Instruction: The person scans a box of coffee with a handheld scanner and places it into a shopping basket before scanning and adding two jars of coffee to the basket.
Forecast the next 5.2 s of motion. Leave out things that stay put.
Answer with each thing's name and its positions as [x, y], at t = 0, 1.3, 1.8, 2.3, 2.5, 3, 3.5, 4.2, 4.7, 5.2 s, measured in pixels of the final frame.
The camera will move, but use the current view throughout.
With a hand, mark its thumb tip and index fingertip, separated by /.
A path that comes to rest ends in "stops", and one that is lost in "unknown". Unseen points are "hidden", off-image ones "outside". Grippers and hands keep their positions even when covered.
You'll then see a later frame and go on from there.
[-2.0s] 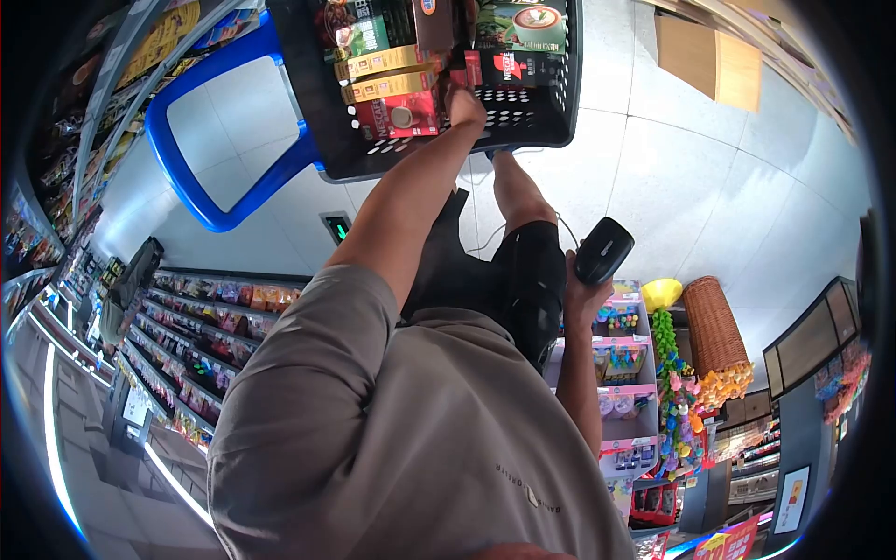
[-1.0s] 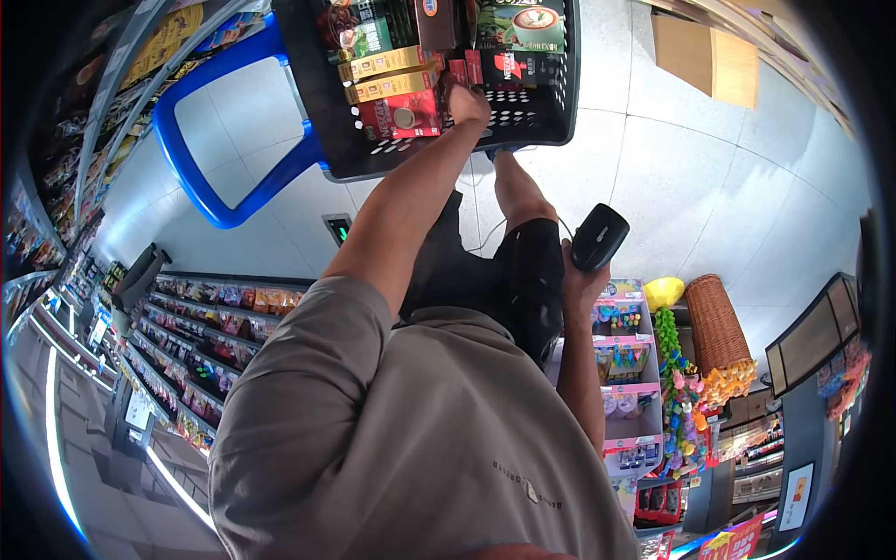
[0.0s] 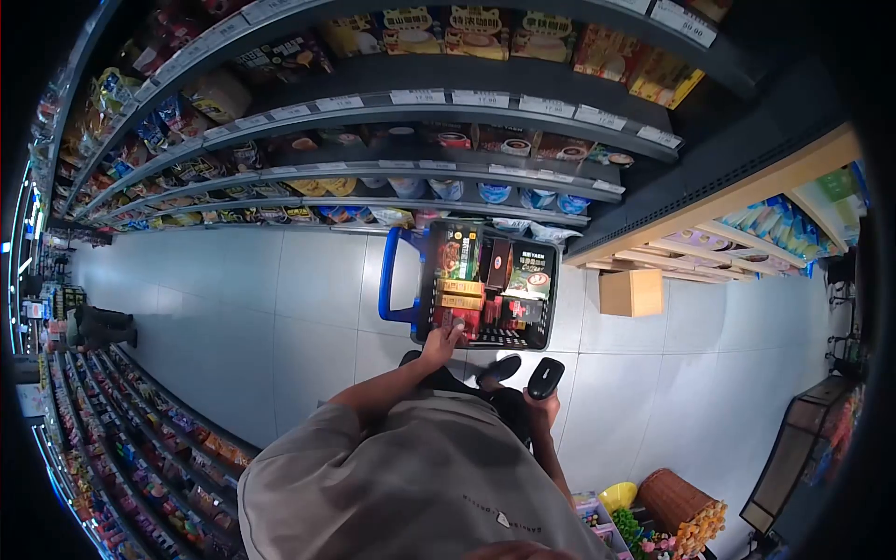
black handheld barcode scanner: [545, 378] [511, 392] [500, 394] [498, 391] [497, 390] [493, 401] [499, 398] [506, 402] [512, 394] [511, 382]
large red-lidded coffee jar: hidden outside outside outside outside outside outside outside [177, 21] [194, 137]
left hand: [462, 325]/[462, 332] [400, 294]/[405, 285] [251, 140]/[236, 130] [171, 8]/[145, 10] outside outside outside outside outside [148, 145]/[154, 87]
right hand: [526, 388]/[540, 383] [492, 385]/[498, 392] [475, 381]/[482, 388] [470, 373]/[475, 381] [471, 372]/[475, 380] [465, 374]/[468, 382] [479, 372]/[482, 379] [497, 374]/[498, 381] [499, 394]/[500, 394] [490, 383]/[494, 388]

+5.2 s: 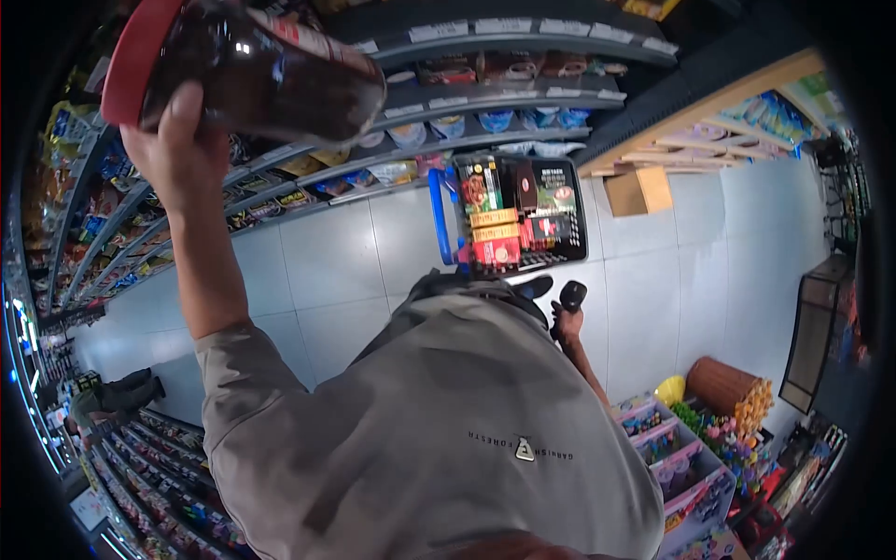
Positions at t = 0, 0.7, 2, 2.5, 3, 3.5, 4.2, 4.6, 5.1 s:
black handheld barcode scanner: [573, 295] [578, 294] [494, 293] [496, 303] stops
large red-lidded coffee jar: [245, 73] [403, 227] hidden hidden outside outside outside stops
left hand: [179, 86]/[166, 26] [406, 251]/[345, 177] unknown
right hand: [553, 302]/[558, 306] [559, 302]/[564, 303] [476, 298]/[484, 294] [475, 305]/[486, 301] [479, 307]/[492, 302] [479, 308]/[492, 304] [483, 311]/[498, 306] stops

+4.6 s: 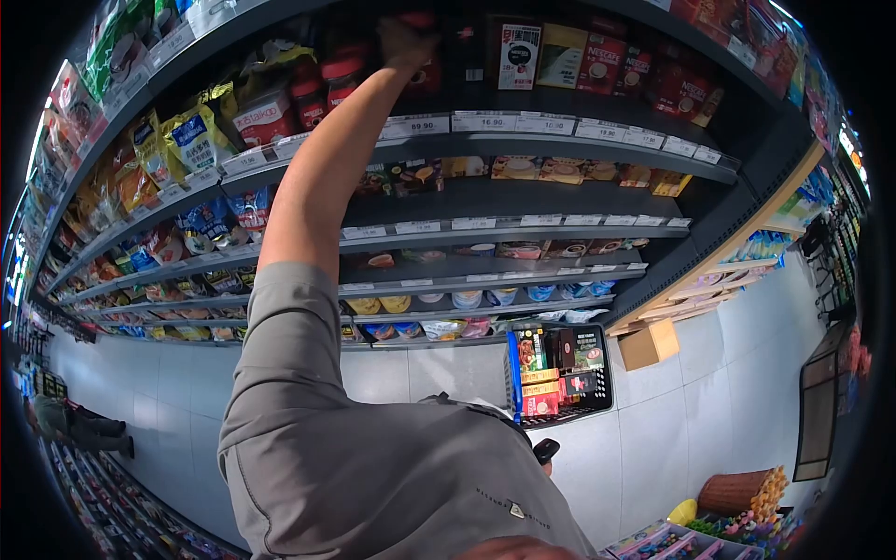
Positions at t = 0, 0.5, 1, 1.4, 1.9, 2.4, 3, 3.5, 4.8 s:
black handheld barcode scanner: [545, 451] [546, 449] [547, 447] [545, 433] [540, 435] [546, 438] [620, 379] [623, 393] [656, 388]
medium red-lidded coffee jar: [343, 81] [343, 81] [343, 81] [351, 91] [358, 86] [356, 64] [556, 314] [603, 371] [638, 362]
left hand: [436, 35]/[389, 18] [445, 36]/[379, 21] [357, 64]/[335, 40] [365, 74]/[333, 58] [379, 72]/[339, 61] [374, 53]/[329, 17] [556, 302]/[544, 256] [615, 361]/[612, 322] [642, 337]/[645, 327]
right hand: [535, 450]/[547, 445] [536, 451]/[546, 444] [532, 444]/[539, 437] [529, 439]/[535, 431] [523, 439]/[530, 431] [529, 444]/[540, 438] [607, 389]/[603, 370] [621, 398]/[599, 383] [657, 389]/[632, 372]

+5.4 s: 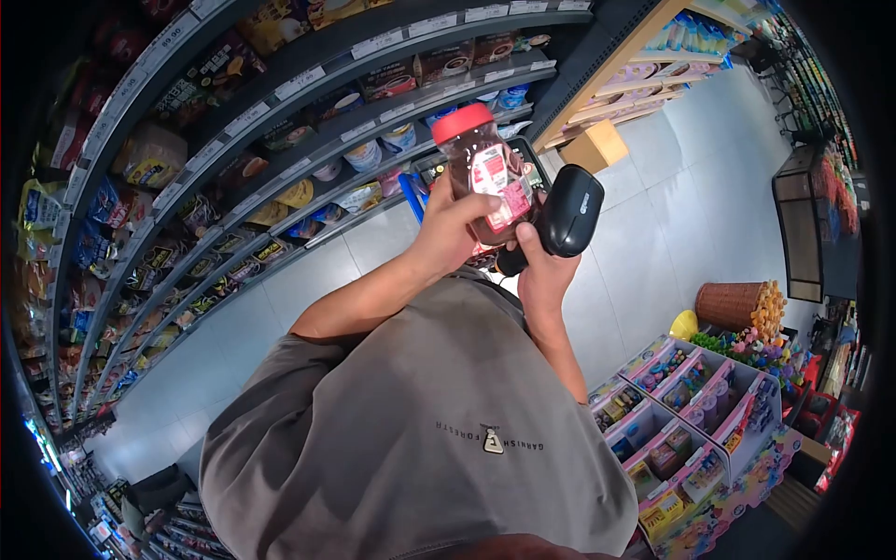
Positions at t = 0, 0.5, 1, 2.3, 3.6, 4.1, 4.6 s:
black handheld barcode scanner: [568, 211] [545, 232] [542, 252] [500, 267] [585, 273] [601, 244] [622, 227]
medium red-lidded coffee jar: [483, 174] [464, 188] [448, 217] [426, 197] [533, 273] [560, 249] [589, 235]
left hand: [499, 199]/[504, 153] [459, 198]/[484, 164] [450, 245]/[464, 198] [439, 226]/[434, 183] [525, 279]/[548, 257] [552, 257]/[564, 229] [599, 244]/[593, 217]
right hand: [517, 224]/[542, 198] [492, 243]/[516, 224] [485, 250]/[518, 230] [455, 296]/[459, 253] [550, 277]/[560, 278] [562, 254]/[584, 244] [598, 244]/[611, 226]

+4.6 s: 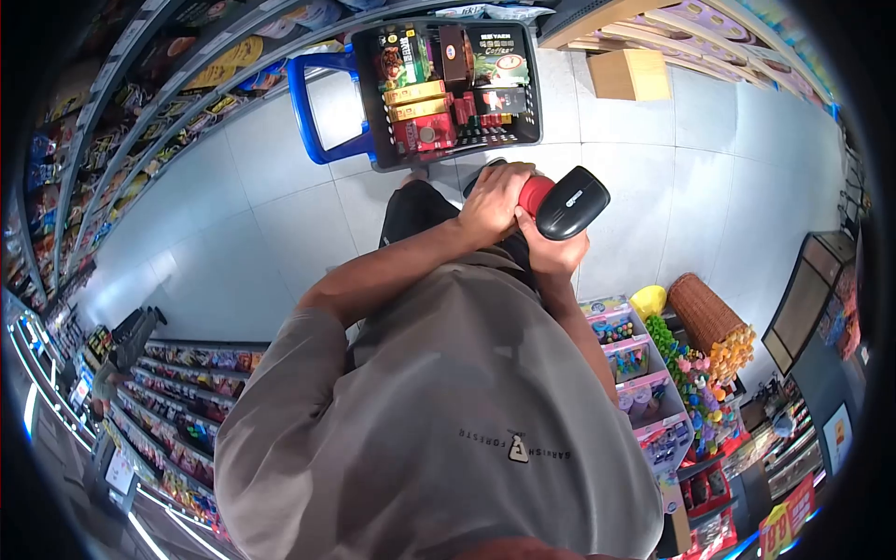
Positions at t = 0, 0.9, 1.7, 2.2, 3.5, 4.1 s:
black handheld barcode scanner: [571, 204] [568, 231] [570, 237] [572, 229] [564, 224] [559, 218]
medium red-lidded coffee jar: [518, 190] [504, 127] [508, 126] stops
left hand: [530, 207]/[533, 170] [514, 140]/[511, 111] [507, 137]/[515, 114] [505, 130]/[516, 123] [512, 134]/[515, 127] [509, 129]/[518, 118]
right hand: [520, 210]/[557, 193] [542, 230]/[551, 229] [547, 233]/[553, 236] [551, 224]/[555, 226] [544, 219]/[551, 226] [540, 215]/[548, 220]

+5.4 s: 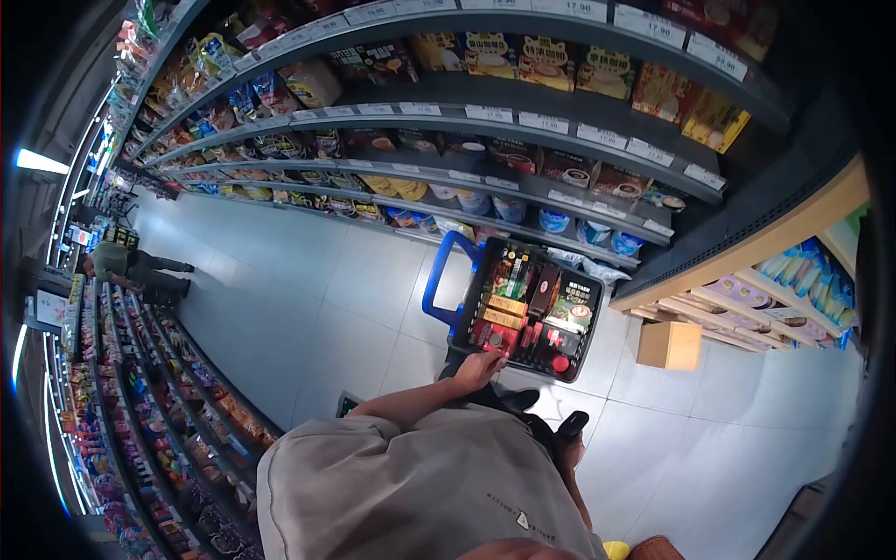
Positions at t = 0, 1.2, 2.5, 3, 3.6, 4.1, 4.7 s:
black handheld barcode scanner: [573, 426] [506, 406] [522, 405] [506, 311] [480, 324] [489, 342] [488, 370]
small red-lidded coffee jar: hidden [271, 20] [259, 9] [358, 170] [435, 255] [463, 289] [459, 299]
left hand: [502, 361]/[501, 360] [270, 4]/[251, 4] [253, 4]/[233, 1] [358, 168]/[358, 131] [445, 265]/[443, 222] [443, 273]/[475, 251] [436, 291]/[470, 275]
right hand: [557, 433]/[571, 431] [505, 393]/[522, 397] [504, 401]/[518, 405] [469, 309]/[491, 298] [436, 303]/[473, 304] [454, 327]/[483, 325] [444, 336]/[481, 343]

